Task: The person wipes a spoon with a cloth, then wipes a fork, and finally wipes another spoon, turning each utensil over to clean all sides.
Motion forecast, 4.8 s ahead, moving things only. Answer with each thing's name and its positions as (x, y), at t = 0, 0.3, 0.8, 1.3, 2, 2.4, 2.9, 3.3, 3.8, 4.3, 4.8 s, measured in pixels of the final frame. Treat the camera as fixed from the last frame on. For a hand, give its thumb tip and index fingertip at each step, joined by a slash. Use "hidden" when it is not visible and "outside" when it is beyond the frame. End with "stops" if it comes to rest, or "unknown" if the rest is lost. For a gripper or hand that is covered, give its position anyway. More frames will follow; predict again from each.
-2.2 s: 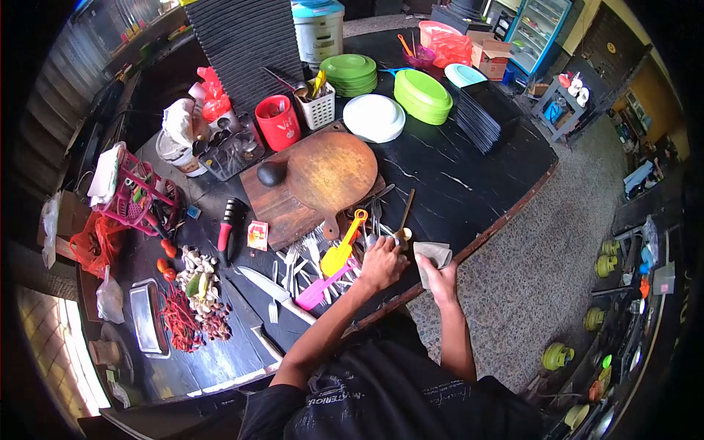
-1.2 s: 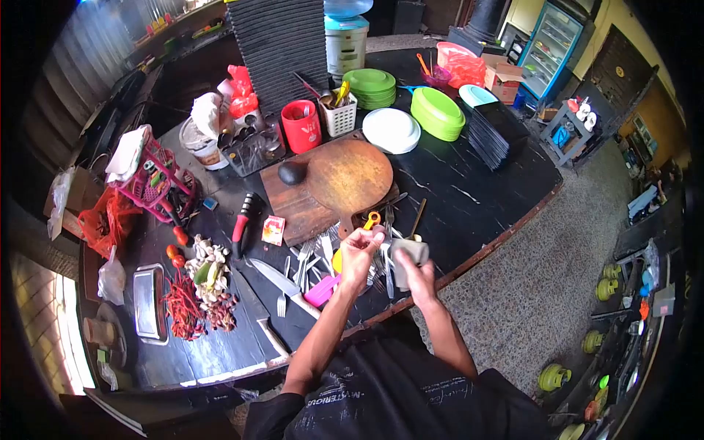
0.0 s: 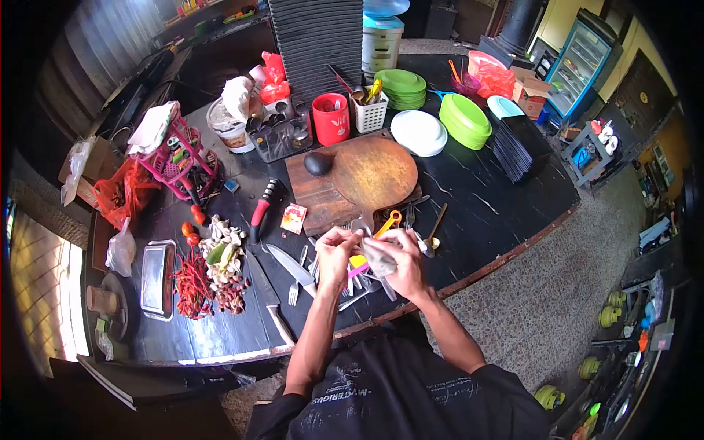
grey wiping cloth: (378, 257) (377, 284) (392, 264) (392, 230) (384, 246) (392, 229) (391, 229) (389, 226) (386, 243) (369, 250) (378, 246)
metal spoon: (366, 242) (357, 239) (359, 245) (377, 243) (372, 246) (376, 238) (374, 238) (371, 238) (366, 249) (355, 253) (327, 168)
left hand: (358, 231)/(353, 238) (350, 230)/(348, 235) (356, 229)/(356, 228) (370, 233)/(372, 225) (373, 248)/(380, 244) (373, 247)/(380, 243) (371, 245)/(377, 240) (371, 248)/(370, 248) (368, 246)/(355, 247) (349, 226)/(351, 226) (300, 151)/(302, 155)
right hand: (377, 259)/(373, 239) (374, 283)/(365, 265) (384, 266)/(384, 247) (380, 237)/(378, 222) (390, 251)/(376, 235) (394, 232)/(384, 213) (395, 231)/(381, 217) (387, 230)/(379, 225) (375, 239)/(371, 246) (360, 257)/(359, 253) (369, 251)/(368, 244)

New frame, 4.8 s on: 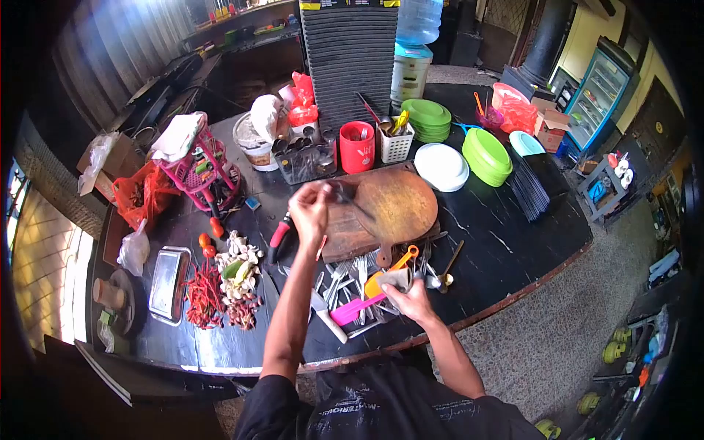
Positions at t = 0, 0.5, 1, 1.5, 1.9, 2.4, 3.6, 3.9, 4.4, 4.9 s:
grey wiping cloth: (395, 282) (409, 283) (403, 284) (402, 284) (404, 283) (406, 282) (457, 297) (469, 300) (471, 293) (414, 282)
metal spoon: (352, 202) (308, 128) (308, 134) hidden hidden hidden hidden hidden hidden hidden
metal spoon: hidden hidden hidden hidden hidden hidden (437, 276) (439, 267) (437, 254) (399, 271)
left hand: (327, 184)/(329, 187) (294, 114)/(300, 108) (292, 123)/(297, 114) (304, 138)/(304, 118) (309, 135)/(310, 115) (329, 131)/(321, 119) (436, 280)/(441, 277) (442, 263)/(441, 258) (440, 236)/(440, 232) (399, 251)/(398, 250)
right hand: (386, 286)/(386, 279) (401, 284)/(402, 278) stops

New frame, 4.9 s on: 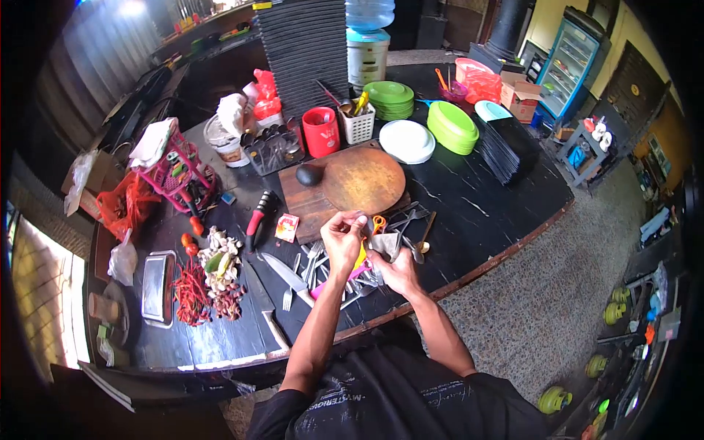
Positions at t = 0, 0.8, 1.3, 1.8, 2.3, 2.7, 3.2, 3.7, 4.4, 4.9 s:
grey wiping cloth: (383, 246) (369, 251) (374, 269) (380, 225) (368, 244) (370, 237) (364, 240) (355, 255) (380, 250) (368, 258)
metal spoon: (365, 236) (350, 232) (334, 242) (362, 245) (351, 236) (351, 247) (350, 248) (343, 254) (358, 251) (354, 277)
left hand: (363, 217)/(361, 215) (348, 219)/(344, 223) (322, 213)/(320, 210) (357, 232)/(355, 225) (347, 244)/(353, 238) (353, 254)/(354, 243) (353, 258)/(353, 247) (343, 254)/(340, 243) (352, 260)/(351, 262) (348, 250)/(349, 246)
right hand: (370, 250)/(373, 245) (368, 255)/(361, 237) (366, 269)/(362, 256) (365, 226)/(363, 221) (367, 244)/(361, 225) (375, 241)/(360, 227) (369, 245)/(354, 231) (355, 261)/(347, 240) (360, 251)/(359, 243) (356, 260)/(354, 258)

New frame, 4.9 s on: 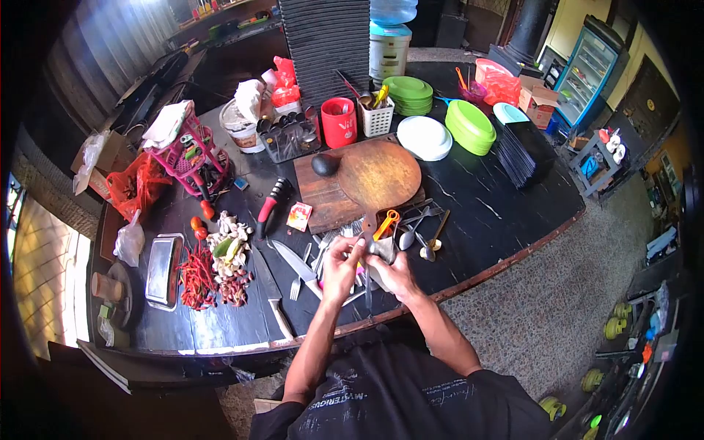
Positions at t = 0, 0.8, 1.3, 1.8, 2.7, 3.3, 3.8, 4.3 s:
grey wiping cloth: (382, 252) (382, 261) (403, 260) (401, 252) (454, 263) (455, 269) (439, 257) (398, 250)
metal spoon: (366, 269) (325, 218) (246, 117) hidden hidden hidden hidden hidden
metal spoon: (410, 234) (410, 234) (410, 234) (410, 234) (411, 228) (401, 220) (360, 201) (378, 247)
left hand: (362, 242)/(363, 238) (308, 196)/(306, 204) (232, 111)/(234, 110) (270, 117)/(262, 110) (415, 237)/(416, 223) (403, 215)/(403, 211) (359, 193)/(368, 191) (385, 244)/(393, 242)
right hand: (370, 253)/(367, 251) (370, 270)/(370, 260) (392, 265)/(393, 258) (390, 255)/(392, 249) (442, 262)/(446, 256) (444, 268)/(447, 262) (428, 254)/(429, 248) (400, 253)/(393, 233)

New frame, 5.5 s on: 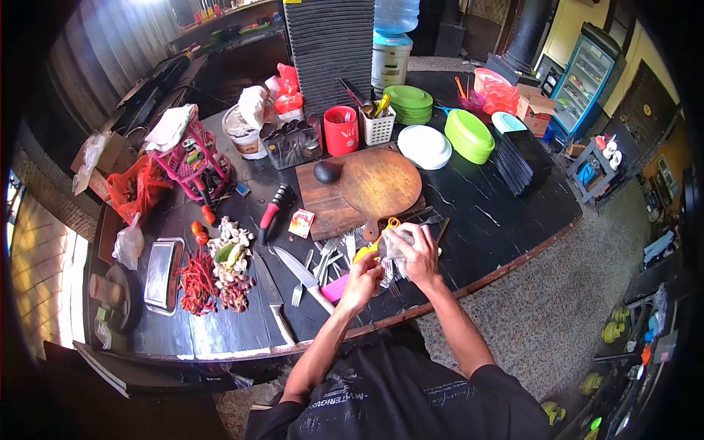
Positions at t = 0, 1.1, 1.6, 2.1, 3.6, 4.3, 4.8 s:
grey wiping cloth: (397, 244) (390, 234) (384, 248) (366, 266) (394, 275) (376, 260) (365, 275)
metal spoon: (381, 252) (371, 244) (368, 246) (351, 249) (344, 256) (354, 266) (336, 253)
left hand: (381, 266)/(383, 252) (367, 245)/(371, 251) (365, 248)/(359, 250) (347, 239)/(350, 240) (324, 227)/(328, 237) (354, 241)/(349, 252) (327, 236)/(327, 238)
right hand: (400, 246)/(390, 230) (388, 234)/(381, 227) (376, 245)/(370, 246) (353, 273)/(353, 264) (385, 272)/(379, 264) (356, 266)/(356, 256) (355, 284)/(355, 279)

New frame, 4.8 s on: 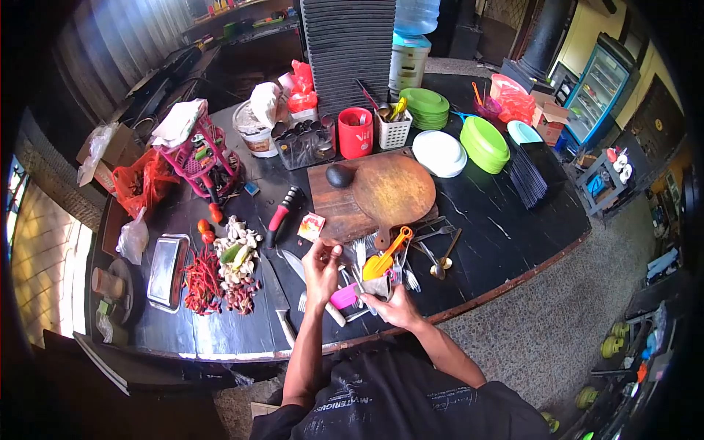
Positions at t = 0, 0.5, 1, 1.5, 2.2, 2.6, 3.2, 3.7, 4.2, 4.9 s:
grey wiping cloth: (376, 288) (397, 277) (404, 273) (405, 271) (474, 280) (475, 295) (479, 270) (444, 264) (426, 266) (425, 259)
metal spoon: (348, 265) (295, 179) (276, 125) hidden hidden hidden hidden hidden hidden hidden
metal spoon: (432, 263) (432, 263) (432, 263) (432, 263) (436, 267) (434, 270) (437, 243) (422, 259) (409, 260) (406, 255)
left hand: (339, 246)/(339, 249) (266, 170)/(269, 166) (261, 114)/(265, 107) (288, 147)/(287, 131) (428, 271)/(444, 255) (429, 276)/(441, 268) (439, 244)/(442, 242) (422, 268)/(428, 260) (411, 266)/(416, 255) (402, 264)/(392, 259)
right hand: (365, 297)/(365, 291) (388, 282)/(387, 276) (395, 274)/(394, 269) (397, 272)/(397, 269) (466, 274)/(468, 269) (468, 290)/(470, 285) (470, 270)/(473, 263) (447, 266)/(439, 251) (429, 267)/(421, 251) (413, 259)/(411, 254)

